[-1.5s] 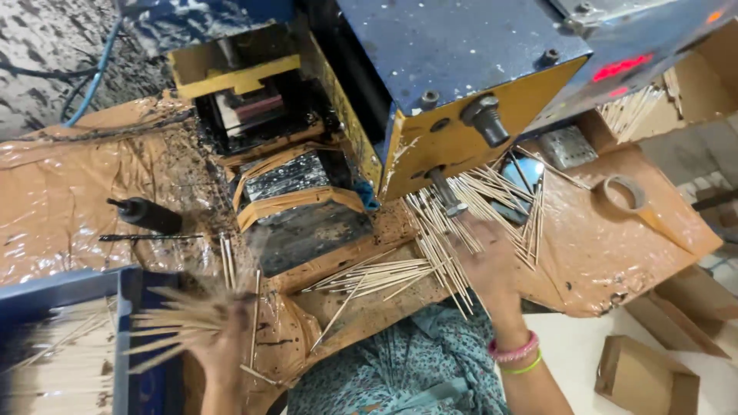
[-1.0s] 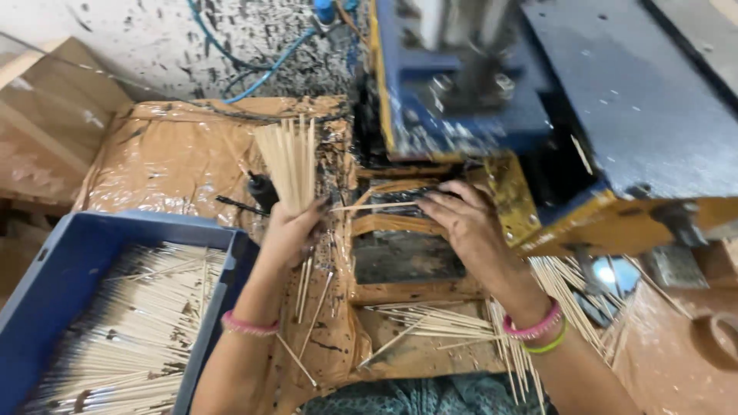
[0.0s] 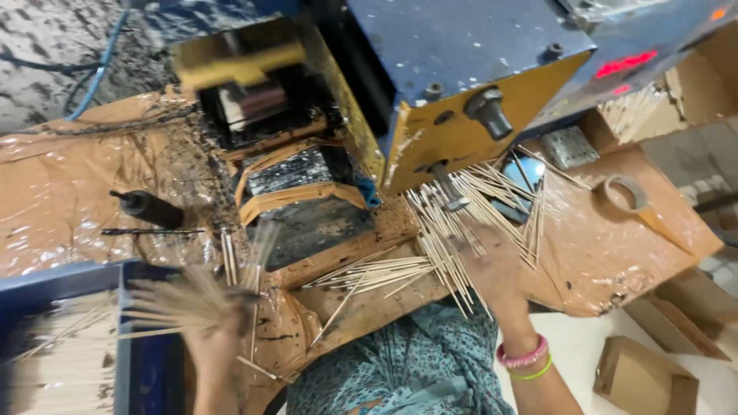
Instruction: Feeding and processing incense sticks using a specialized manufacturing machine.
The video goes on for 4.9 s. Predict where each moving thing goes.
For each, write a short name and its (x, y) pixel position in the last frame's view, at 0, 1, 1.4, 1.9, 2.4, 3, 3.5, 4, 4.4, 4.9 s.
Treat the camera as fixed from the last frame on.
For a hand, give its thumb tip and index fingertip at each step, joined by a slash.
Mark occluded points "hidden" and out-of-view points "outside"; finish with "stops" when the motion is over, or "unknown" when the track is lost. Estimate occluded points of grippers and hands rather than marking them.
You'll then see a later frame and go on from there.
bundle of thin wooden sticks: (198, 307) (189, 198) (195, 300) (184, 222) (201, 176) (294, 281) (179, 177) (184, 179) (210, 296) (159, 193)
thin wooden stick: hidden hidden hidden (292, 219) (274, 191) hidden hidden hidden hidden hidden
left hand: (238, 304)/(239, 294) (238, 215)/(246, 225) (234, 289)/(236, 284) (223, 239)/(228, 230) (244, 197)/(245, 204) (296, 301)/(300, 291) (226, 206)/(228, 204) (234, 201)/(243, 208) (255, 291)/(259, 286) (209, 219)/(216, 218)
right hand: (457, 240)/(464, 216) (369, 188)/(360, 183) (494, 231)/(490, 215) (345, 208)/(327, 200) (368, 182)/(364, 181) (449, 254)/(439, 221) (339, 184)/(312, 169) (367, 177)/(357, 169) (466, 239)/(468, 220) (327, 186)/(297, 182)

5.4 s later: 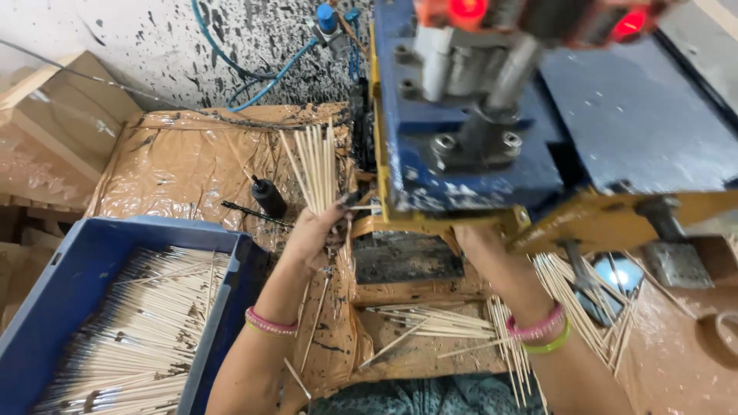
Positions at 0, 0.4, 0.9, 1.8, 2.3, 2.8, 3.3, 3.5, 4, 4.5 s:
bundle of thin wooden sticks: (317, 176) (237, 277) (324, 225) (300, 266) (371, 299) (281, 193) (282, 177) (308, 173) (304, 159) (304, 161)
thin wooden stick: hidden hidden (406, 261) (445, 234) hidden hidden hidden hidden hidden hidden
thin wooden stick: hidden hidden hidden hidden (442, 284) (382, 234) (377, 206) (390, 205) (399, 189) (360, 196)
left hand: (341, 202)/(344, 212) (269, 287)/(273, 286) (347, 250)/(351, 246) (314, 281)/(318, 268) (367, 307)/(370, 308) (321, 215)/(324, 225) (324, 200)/(328, 208) (342, 198)/(344, 207) (336, 189)/(337, 198) (337, 189)/(338, 197)
right hand: (470, 238)/(457, 224) (548, 290)/(547, 279) (464, 276)/(458, 262) (509, 261)/(499, 244) (464, 294)/(460, 276) (435, 262)/(427, 239) (450, 228)/(433, 215) (453, 224)/(437, 200) (445, 327)/(428, 299) (472, 227)/(460, 211)

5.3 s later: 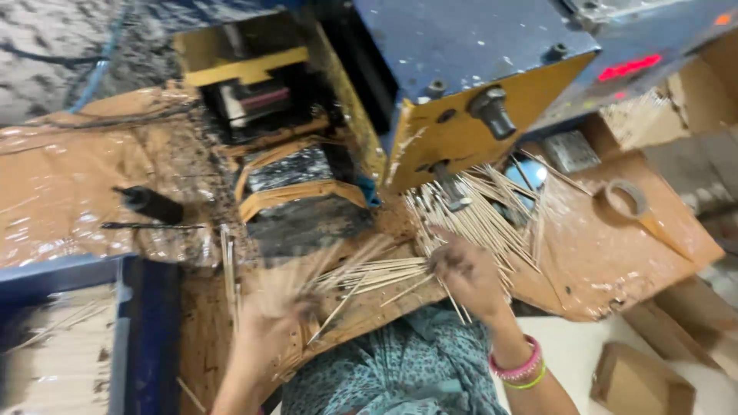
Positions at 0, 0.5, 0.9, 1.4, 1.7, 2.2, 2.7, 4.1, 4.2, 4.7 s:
bundle of thin wooden sticks: (291, 286) (223, 167) (223, 173) (205, 285) (318, 249) (203, 175) (197, 232) (253, 233) (236, 268) (308, 269)
thin wooden stick: hidden (311, 191) (293, 191) hidden hidden hidden hidden hidden hidden hidden
thin wooden stick: hidden hidden hidden hidden (381, 250) (281, 192) (410, 189) hidden hidden hidden
left hand: (304, 307)/(308, 294) (263, 196)/(266, 206) (260, 198)/(263, 209) (250, 285)/(250, 280) (330, 281)/(334, 268) (248, 196)/(252, 200) (222, 243)/(233, 255) (263, 250)/(268, 240) (262, 273)/(265, 270) (309, 289)/(312, 278)
right hand: (444, 268)/(438, 262) (378, 189)/(349, 175) (376, 185)/(371, 178) (484, 253)/(493, 228) (410, 250)/(402, 238) (376, 196)/(370, 195) (467, 221)/(459, 206) (434, 204)/(421, 185) (461, 220)/(452, 201) (395, 252)/(385, 244)

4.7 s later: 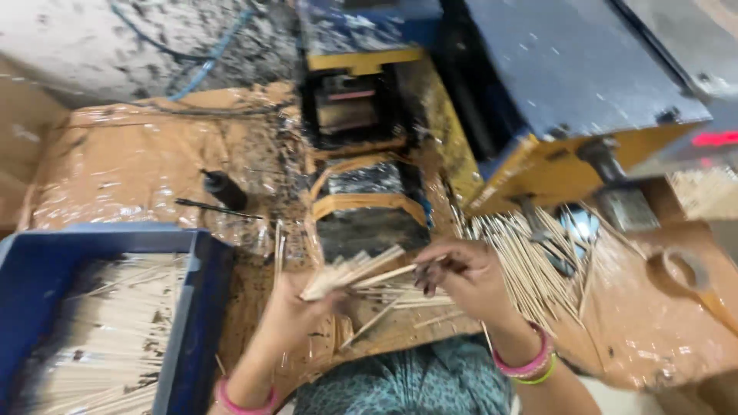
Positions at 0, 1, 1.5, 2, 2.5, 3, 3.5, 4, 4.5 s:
bundle of thin wooden sticks: (340, 274) (233, 219) (349, 271) (280, 150) (269, 228) (375, 294) (258, 161) (239, 197) (370, 278)
thin wooden stick: (390, 274) (436, 218) hidden hidden hidden hidden hidden hidden hidden
thin wooden stick: hidden hidden (395, 276) (340, 183) (398, 204) hidden hidden hidden hidden
thin wooden stick: hidden hidden hidden hidden hidden (410, 276) (334, 189) (404, 204) hidden
left hand: (339, 294)/(343, 284) (249, 238)/(257, 224) (338, 292)/(338, 287) (301, 184)/(307, 188) (276, 252)/(270, 228) (352, 295)/(346, 296) (292, 187)/(294, 199) (271, 221)/(279, 206) (351, 290)/(349, 290)
right hand: (431, 269)/(423, 260) (487, 244)/(483, 227) (436, 276)/(428, 267) (419, 191)/(405, 177) (467, 223)/(457, 206) (447, 281)/(440, 252) (408, 193)/(392, 178) (466, 225)/(452, 206) (431, 280)/(422, 264)

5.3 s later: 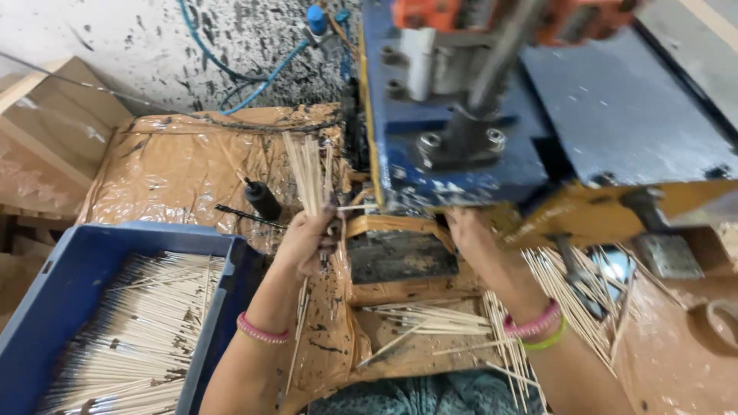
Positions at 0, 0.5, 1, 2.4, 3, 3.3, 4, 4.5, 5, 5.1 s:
bundle of thin wooden sticks: (309, 179) (286, 272) (283, 183) (325, 223) (310, 179) (289, 256) (319, 209) (302, 165) (272, 246) (283, 251)
thin wooden stick: hidden hidden hidden (389, 248) (364, 209) (449, 225) hidden hidden hidden hidden
thin wooden stick: hidden hidden hidden hidden hidden hidden (385, 233) (355, 203) hidden hidden
left hand: (336, 209)/(341, 223) (317, 285)/(317, 285) (307, 218)/(313, 231) (329, 257)/(342, 263) (334, 205)/(341, 222) (298, 288)/(302, 278) (324, 241)/(333, 251) (329, 199)/(331, 214) (283, 266)/(288, 267) (294, 279)/(297, 277)
right hand: (452, 220)/(448, 208) (548, 299)/(561, 282) (431, 226)/(414, 213) (447, 251)/(439, 237) (451, 221)/(445, 212) (520, 265)/(511, 246) (438, 240)/(431, 230) (444, 220)/(440, 208) (574, 300)/(572, 280) (552, 308)/(558, 285)

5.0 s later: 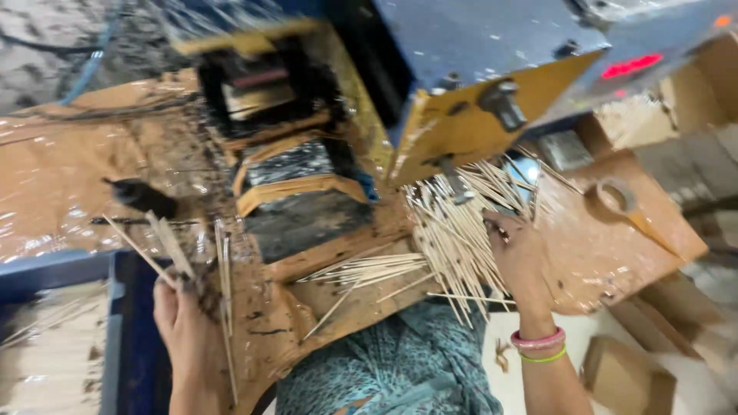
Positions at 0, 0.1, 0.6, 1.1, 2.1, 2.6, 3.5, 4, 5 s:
bundle of thin wooden sticks: (167, 256) (183, 258) (211, 194) (217, 148) (178, 160) (207, 143) hidden hidden hidden
thin wooden stick: hidden hidden (279, 208) (290, 174) hidden hidden hidden hidden hidden
thin wooden stick: hidden hidden hidden hidden (258, 178) (273, 173) hidden hidden hidden
thin wooden stick: hidden hidden hidden hidden hidden hidden (255, 175) (248, 175) (353, 316)
left hand: (188, 274)/(195, 274) (206, 285)/(209, 282) (214, 229)/(232, 244) (243, 180)/(249, 198) (200, 193)/(214, 205) (233, 182)/(239, 198) (197, 188)/(211, 197) (221, 178)/(230, 190) outside
right hand: (490, 227)/(485, 209) (473, 240)/(474, 217) (334, 193)/(321, 186) (369, 171)/(367, 173) (323, 172)/(297, 163) (375, 178)/(367, 174) (325, 161)/(295, 152) (343, 170)/(335, 168) (445, 293)/(425, 284)

